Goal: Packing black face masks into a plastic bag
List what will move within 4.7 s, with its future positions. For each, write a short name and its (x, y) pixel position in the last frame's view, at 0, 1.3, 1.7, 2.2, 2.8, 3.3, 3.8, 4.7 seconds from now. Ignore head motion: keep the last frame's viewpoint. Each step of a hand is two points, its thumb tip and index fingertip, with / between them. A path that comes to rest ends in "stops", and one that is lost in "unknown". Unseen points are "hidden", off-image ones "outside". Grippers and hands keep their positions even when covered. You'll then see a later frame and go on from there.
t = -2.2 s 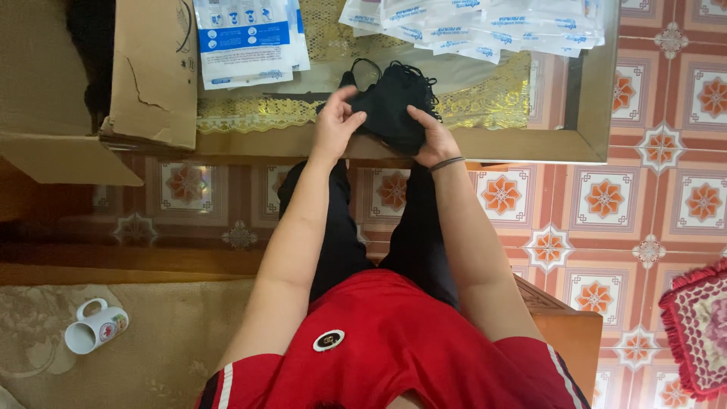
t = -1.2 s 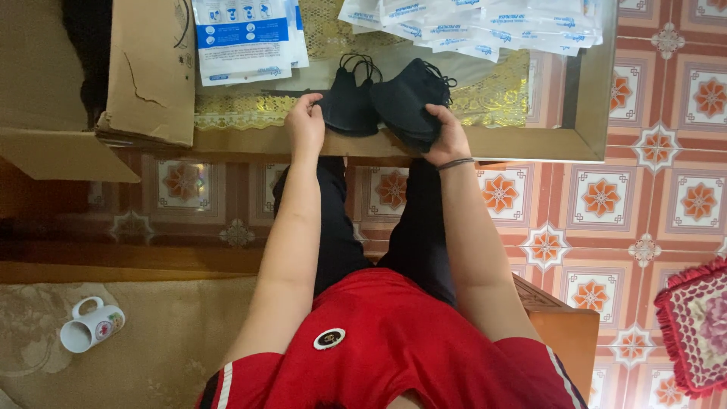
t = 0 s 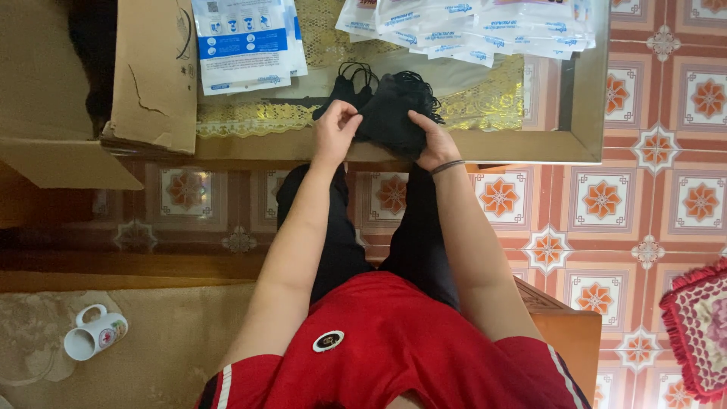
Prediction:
stack of black face masks: (400, 116) (408, 106) (402, 109) (399, 113) (397, 116) (400, 117) (413, 106) (401, 111)
black face mask: (391, 111) (348, 102) (348, 102) (348, 102) (348, 102) (348, 102) hidden hidden
black face mask: hidden (406, 103) (400, 106) (395, 110) (391, 114) (390, 114) (354, 86) (348, 99)
left hand: (359, 116)/(355, 112) (339, 128)/(326, 88) (352, 139)/(332, 90) (367, 118)/(355, 97) (370, 127)/(353, 109) (364, 120)/(356, 116) (328, 101)/(325, 93) (353, 104)/(348, 97)
right hand: (404, 109)/(400, 112) (422, 108)/(416, 105) (424, 104)/(408, 107) (412, 106)/(399, 108) (401, 114)/(397, 110) (400, 112)/(399, 113) (421, 103)/(412, 107) (413, 109)/(407, 109)

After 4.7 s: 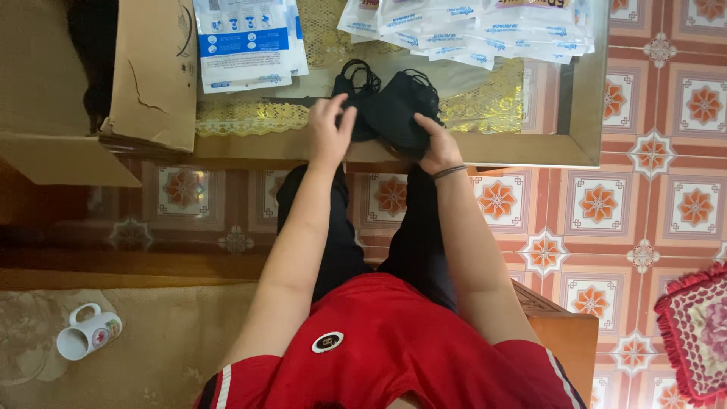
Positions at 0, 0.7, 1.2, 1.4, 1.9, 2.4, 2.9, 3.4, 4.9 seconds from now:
stack of black face masks: (400, 112) (403, 116) (413, 108) (417, 107) (403, 110) stops
black face mask: (396, 109) (394, 112) (349, 78) (348, 99) (346, 94) stops
black face mask: hidden hidden hidden (415, 104) (401, 106) (397, 111) (394, 112) (394, 113) (386, 113)
left hand: (352, 105)/(348, 98) (364, 117)/(362, 111) (323, 97)/(318, 94) (320, 110)/(322, 101) (319, 108)/(316, 96) (371, 121)/(357, 98) (373, 126)/(360, 97) (375, 126)/(366, 109) (360, 115)/(359, 106)
right hand: (412, 111)/(406, 111) (409, 111)/(409, 109) (426, 103)/(419, 105) (431, 100)/(426, 103) (418, 106)/(411, 104) (404, 109)/(406, 102) (400, 110)/(403, 102) (400, 110)/(401, 103) (406, 106)/(406, 102)

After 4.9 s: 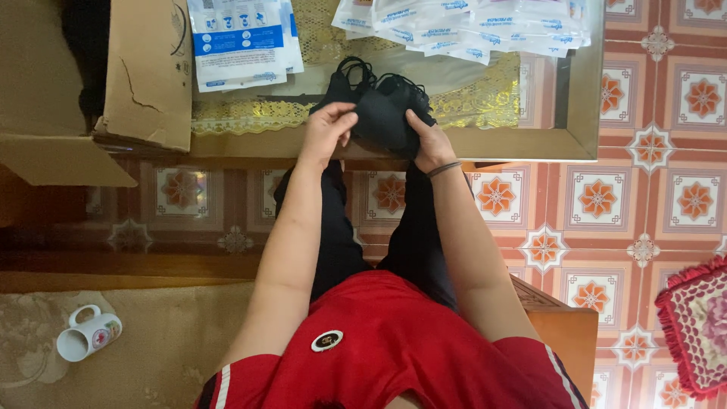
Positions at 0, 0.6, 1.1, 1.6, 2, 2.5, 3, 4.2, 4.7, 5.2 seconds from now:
stack of black face masks: (399, 116) (414, 108) (395, 116) (397, 120) (404, 120) (412, 106) (396, 116) (406, 112) (414, 106) (388, 114)
black face mask: (383, 115) (345, 106) (345, 95) (345, 95) hidden hidden hidden hidden hidden hidden
black face mask: hidden (412, 104) (393, 115) (389, 117) (373, 105) (344, 102) (344, 93) hidden hidden hidden
black face mask: hidden hidden hidden hidden hidden (410, 103) (393, 113) (344, 78) (345, 102) (338, 88)
black face mask: hidden hidden hidden hidden hidden hidden hidden hidden (411, 103) (385, 111)
left hand: (356, 117)/(355, 107) (319, 108)/(318, 100) (359, 110)/(346, 92) (367, 116)/(356, 110) (344, 105)/(341, 97) (319, 112)/(316, 100) (361, 113)/(348, 94) (317, 95)/(311, 91) (312, 113)/(312, 100) (353, 105)/(345, 93)
right hand: (403, 107)/(402, 102) (428, 101)/(423, 101) (398, 113)/(401, 105) (396, 115)/(399, 108) (401, 112)/(403, 107) (427, 105)/(422, 103) (400, 112)/(403, 103) (410, 108)/(413, 105) (429, 102)/(425, 103) (405, 105)/(392, 112)

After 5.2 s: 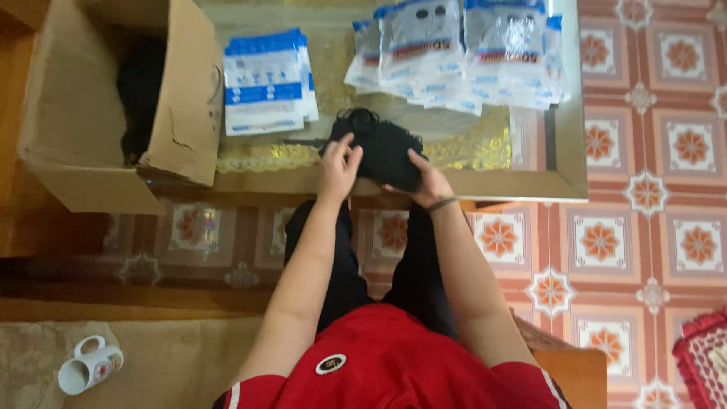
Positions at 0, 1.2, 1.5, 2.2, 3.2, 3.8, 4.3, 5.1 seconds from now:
stack of black face masks: (392, 156) (395, 154) (414, 147) (405, 152) (401, 151) (400, 150) (399, 152) (389, 150)
black face mask: (389, 153) (369, 149) (349, 135) (339, 149) stops
black face mask: hidden hidden (409, 151) (402, 157) (395, 157) (393, 157) (391, 159) (380, 155)
left hand: (360, 148)/(353, 137) (343, 149)/(339, 144) (325, 142)/(322, 139) (379, 178)/(381, 179) (392, 368)/(404, 348) (293, 278)/(292, 268) (375, 215)/(360, 208) (350, 140)/(345, 143)
right hand: (407, 148)/(395, 155) (410, 147)/(404, 151) (431, 143)/(425, 146) (418, 147)/(416, 150) (415, 145)/(413, 149) (415, 150)/(409, 146) (413, 148)/(408, 150) (409, 143)/(399, 146)

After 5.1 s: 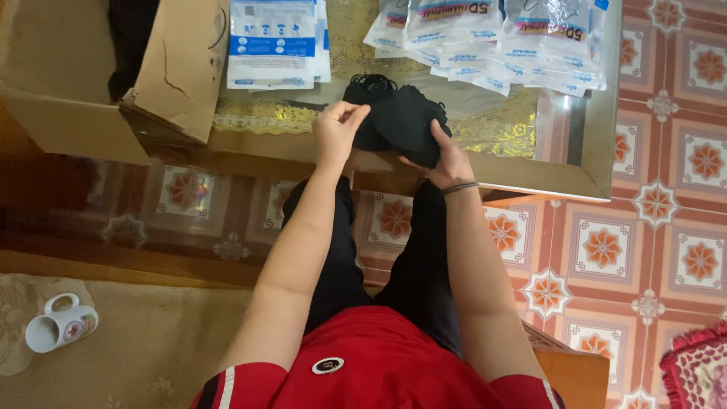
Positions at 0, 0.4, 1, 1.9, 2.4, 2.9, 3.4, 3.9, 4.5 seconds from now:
stack of black face masks: (410, 124) (410, 119) (408, 126) (420, 120) (395, 128) (414, 121) (413, 125) (419, 131) (437, 120)
black face mask: (407, 122) (406, 115) (402, 119) (364, 114) (369, 104) (369, 104) (369, 104) hidden hidden
black face mask: hidden hidden hidden (418, 117) (392, 125) (412, 119) (409, 122) (393, 121) (369, 115)
left hand: (370, 107)/(364, 110) (379, 113)/(369, 102) (381, 118)/(371, 109) (335, 120)/(327, 108) (368, 154)/(341, 94) (370, 151)/(349, 92) (383, 127)/(375, 101) (362, 118)/(363, 113) (338, 118)/(340, 113)
right hand: (433, 117)/(420, 122) (427, 113)/(420, 115) (424, 118)/(418, 119) (441, 115)/(437, 120) (407, 124)/(407, 121) (430, 122)/(431, 119) (427, 123)/(421, 121) (431, 123)/(428, 125) (458, 116)/(450, 124)

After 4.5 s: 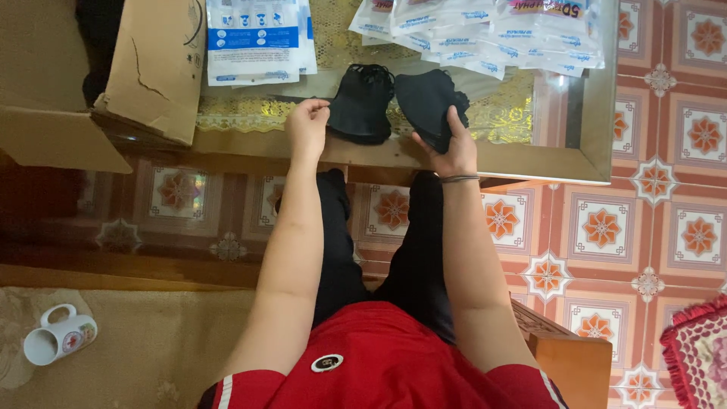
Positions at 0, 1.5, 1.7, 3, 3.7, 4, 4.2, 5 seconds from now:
stack of black face masks: (429, 107) (430, 111) (429, 110) (418, 112) (403, 115) (403, 116) (406, 116) (437, 102)
black face mask: (427, 105) (365, 85) (357, 103) (367, 93) (367, 93) (367, 93) (367, 93) hidden
black face mask: hidden hidden (427, 108) (414, 109) (399, 112) (400, 113) (396, 111) (365, 97)
left hand: (326, 110)/(328, 104) (334, 96)/(332, 92) (326, 111)/(325, 102) (367, 147)/(339, 89) (374, 118)/(363, 97) (374, 119)/(366, 99) (372, 116)/(363, 111) (334, 108)/(332, 97)
right hand: (452, 101)/(443, 111) (442, 106)/(438, 112) (451, 104)/(445, 112) (434, 106)/(435, 105) (426, 107)/(412, 107) (424, 107)/(414, 107) (422, 106)/(412, 108) (457, 105)/(455, 106)

